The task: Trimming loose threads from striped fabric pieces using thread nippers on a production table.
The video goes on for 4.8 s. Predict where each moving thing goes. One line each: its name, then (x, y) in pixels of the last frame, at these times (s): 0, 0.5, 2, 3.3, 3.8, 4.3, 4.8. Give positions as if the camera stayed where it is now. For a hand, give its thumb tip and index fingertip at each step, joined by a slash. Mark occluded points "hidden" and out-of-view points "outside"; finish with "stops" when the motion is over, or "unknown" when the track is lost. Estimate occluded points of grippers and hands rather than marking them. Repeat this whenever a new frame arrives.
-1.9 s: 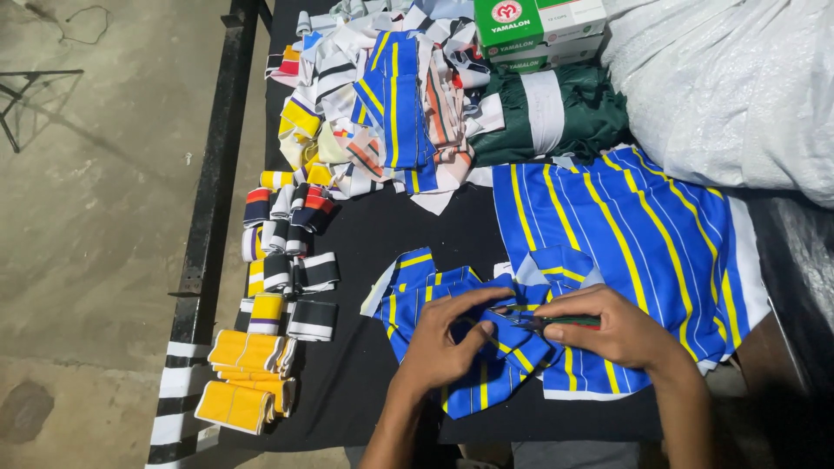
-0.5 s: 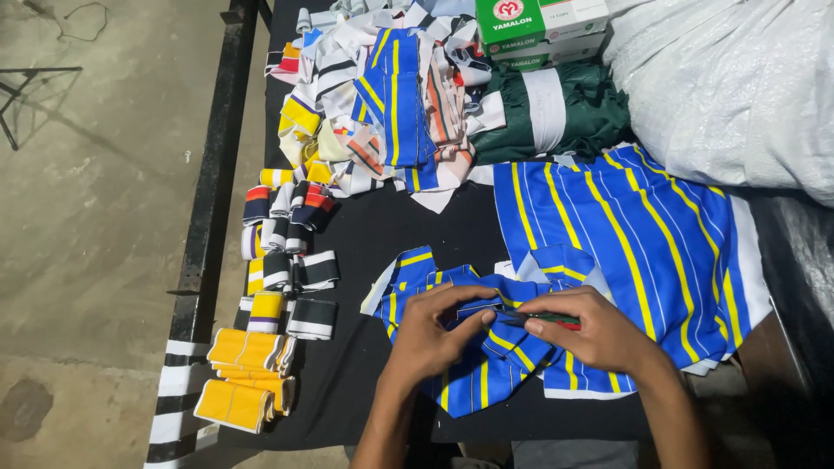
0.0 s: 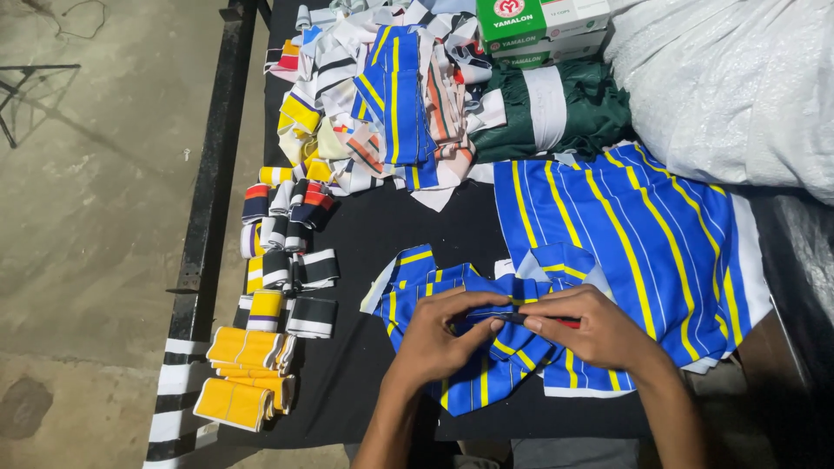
right hand: (529, 318)/(505, 317) (528, 326)/(513, 311) (537, 324)/(520, 307) (528, 312)/(500, 304) (532, 318)/(518, 301) stops

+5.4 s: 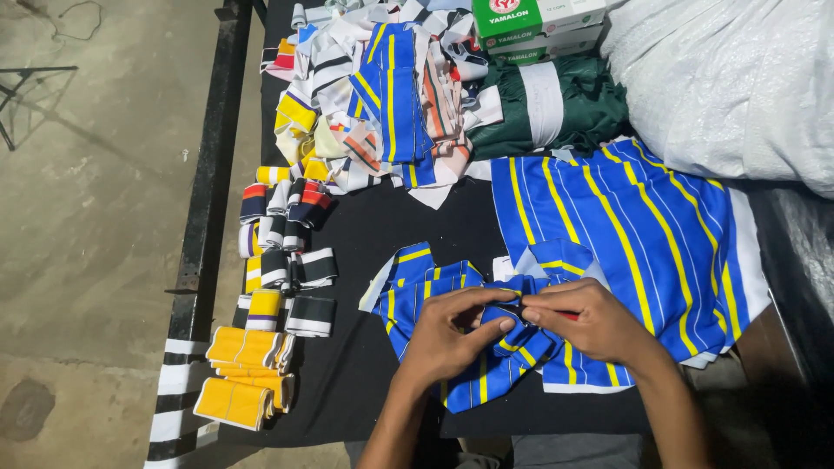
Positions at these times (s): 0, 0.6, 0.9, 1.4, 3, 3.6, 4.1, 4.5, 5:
red and green thread nippers: (545, 311) (545, 311) (543, 313) (544, 313) (587, 285) (603, 280) stops
blue and yellow striped fabric piece: (509, 331) (509, 332) (509, 334) (509, 334) (400, 306) (209, 181) (461, 343) (525, 426) (464, 302)
left hand: (513, 322)/(514, 295) (513, 323)/(514, 296) (516, 326)/(517, 299) (512, 328)/(517, 293) (277, 352)/(326, 291) (5, 182)/(46, 38) (352, 293)/(370, 282) (526, 400)/(537, 348) (463, 270)/(469, 244)
right hand: (528, 317)/(511, 301) (528, 319)/(514, 304) (526, 320)/(512, 312) (529, 314)/(502, 304) (579, 295)/(587, 252) (500, 410)/(533, 392) (560, 427)/(536, 406) (573, 468)/(520, 438) (535, 372)/(522, 336)

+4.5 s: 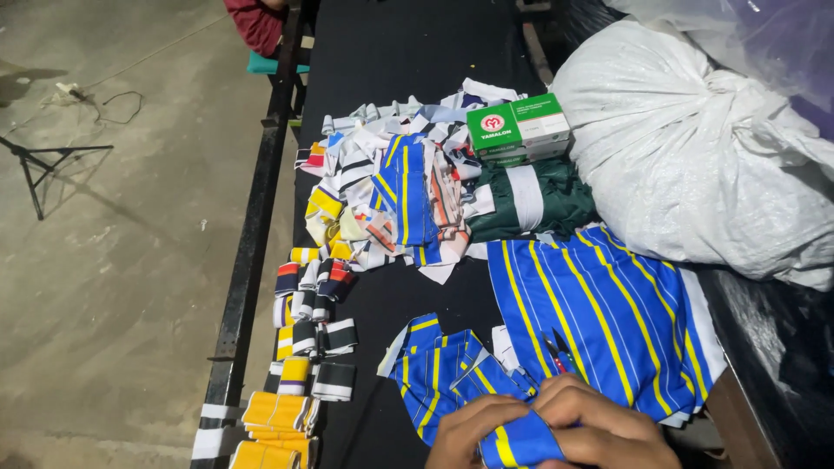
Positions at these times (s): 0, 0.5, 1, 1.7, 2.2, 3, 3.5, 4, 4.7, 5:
blue and yellow striped fabric piece: (519, 443) (480, 375) (481, 380) (442, 304) (395, 207) (404, 223) stops
blue and yellow striped fabric piece: (446, 378) (446, 378) (446, 378) (446, 378) (446, 378) (463, 375) (495, 387) (460, 384) (496, 366) (499, 379)
left hand: (524, 446)/(531, 409) (477, 349)/(480, 329) (471, 344)/(477, 319) (439, 309)/(435, 286) (396, 217)/(393, 186) (461, 324)/(464, 319) (463, 358)/(467, 360) (342, 334)/(340, 329) (446, 333)/(444, 335) (448, 326)/(439, 344)
right hand: outside/(518, 459) (532, 430)/(521, 400) (499, 400)/(489, 394) (487, 401)/(477, 383) (500, 424)/(490, 406) (527, 415)/(514, 408) (524, 407)/(521, 397) (544, 424)/(541, 416) (547, 371)/(544, 359) (537, 373)/(537, 361)

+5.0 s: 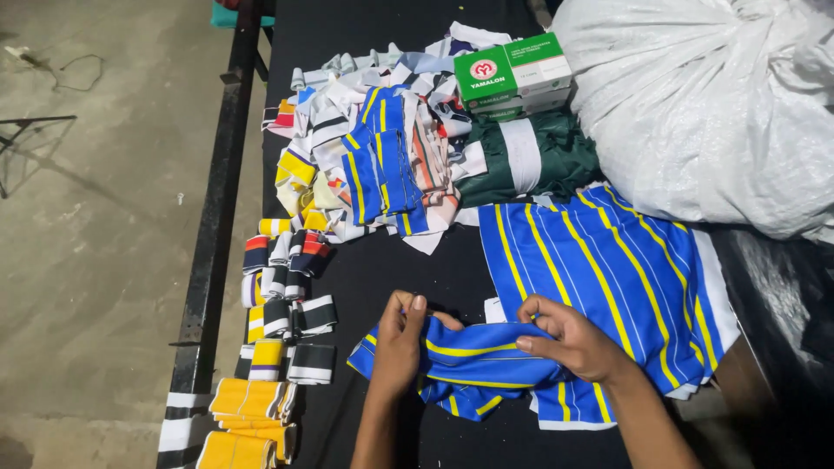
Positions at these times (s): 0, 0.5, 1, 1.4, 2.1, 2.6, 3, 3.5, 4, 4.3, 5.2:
red and green thread nippers: (565, 336) (565, 336) (565, 336) (565, 336) (565, 336) (565, 336) (565, 336) (577, 343) (553, 337) (546, 322) (523, 328)
blue and yellow striped fabric piece: (480, 354) (478, 340) (481, 349) (476, 331) (477, 336) (479, 336) (480, 340) stops
left hand: (424, 299)/(414, 318) (449, 327)/(428, 291) (452, 323)/(448, 345) (450, 316)/(451, 310) (447, 329)/(465, 302) (474, 331)/(476, 332) (477, 331)/(483, 318) (472, 325)/(483, 313) (472, 326)/(485, 313) (472, 329)/(487, 316) (487, 335)/(487, 314)
right hand: (522, 345)/(523, 332) (522, 347)/(512, 338) (517, 355)/(508, 341) (519, 324)/(515, 299) (500, 345)/(491, 304) (497, 355)/(488, 304) (505, 349)/(489, 311) (569, 339)/(586, 345) (539, 346)/(558, 354) (536, 317)/(536, 312) (519, 333)/(501, 325)

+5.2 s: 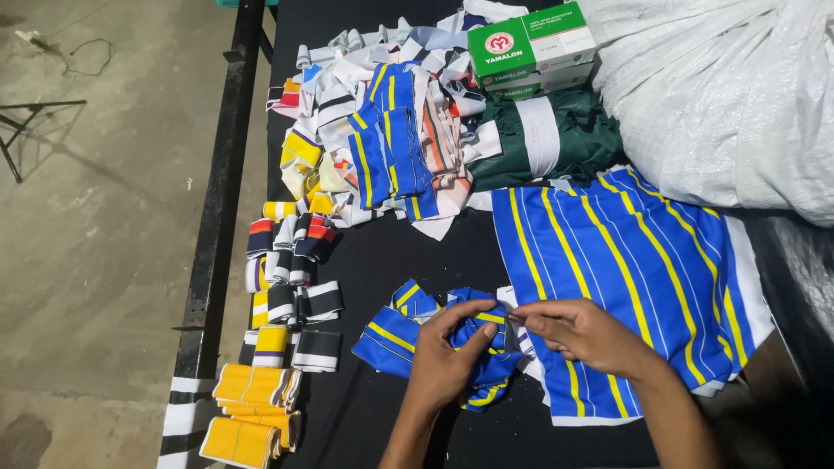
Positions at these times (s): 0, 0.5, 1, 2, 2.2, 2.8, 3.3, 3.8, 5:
right hand: (528, 323)/(508, 315) (530, 337)/(523, 348) (530, 343)/(516, 335) (532, 334)/(518, 333) (536, 323)/(511, 300) (535, 342)/(533, 361) (537, 340)/(550, 359) (532, 337)/(551, 362) (537, 338)/(557, 365)

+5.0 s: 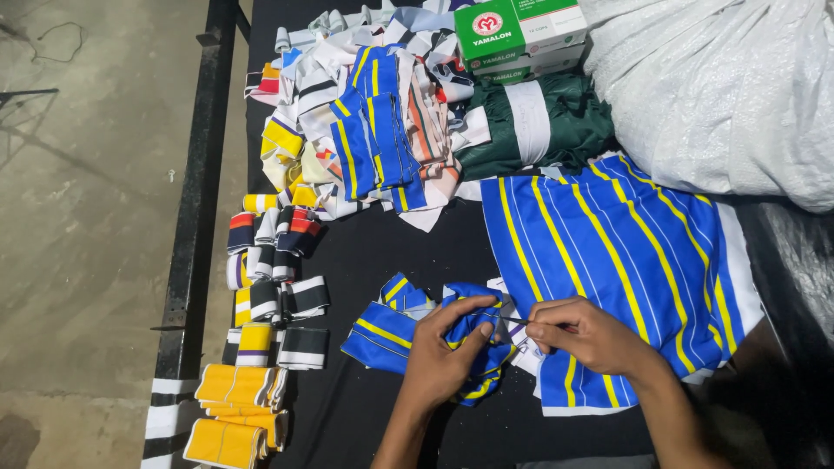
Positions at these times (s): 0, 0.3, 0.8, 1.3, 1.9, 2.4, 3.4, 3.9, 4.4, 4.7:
left hand: (491, 323)/(496, 299) (493, 323)/(494, 298) (497, 327)/(499, 301) (499, 326)/(501, 302) (498, 326)/(499, 299) (502, 328)/(506, 303) (484, 319)/(498, 305) (484, 321)/(493, 309) (503, 330)/(509, 315) (504, 333)/(511, 317)

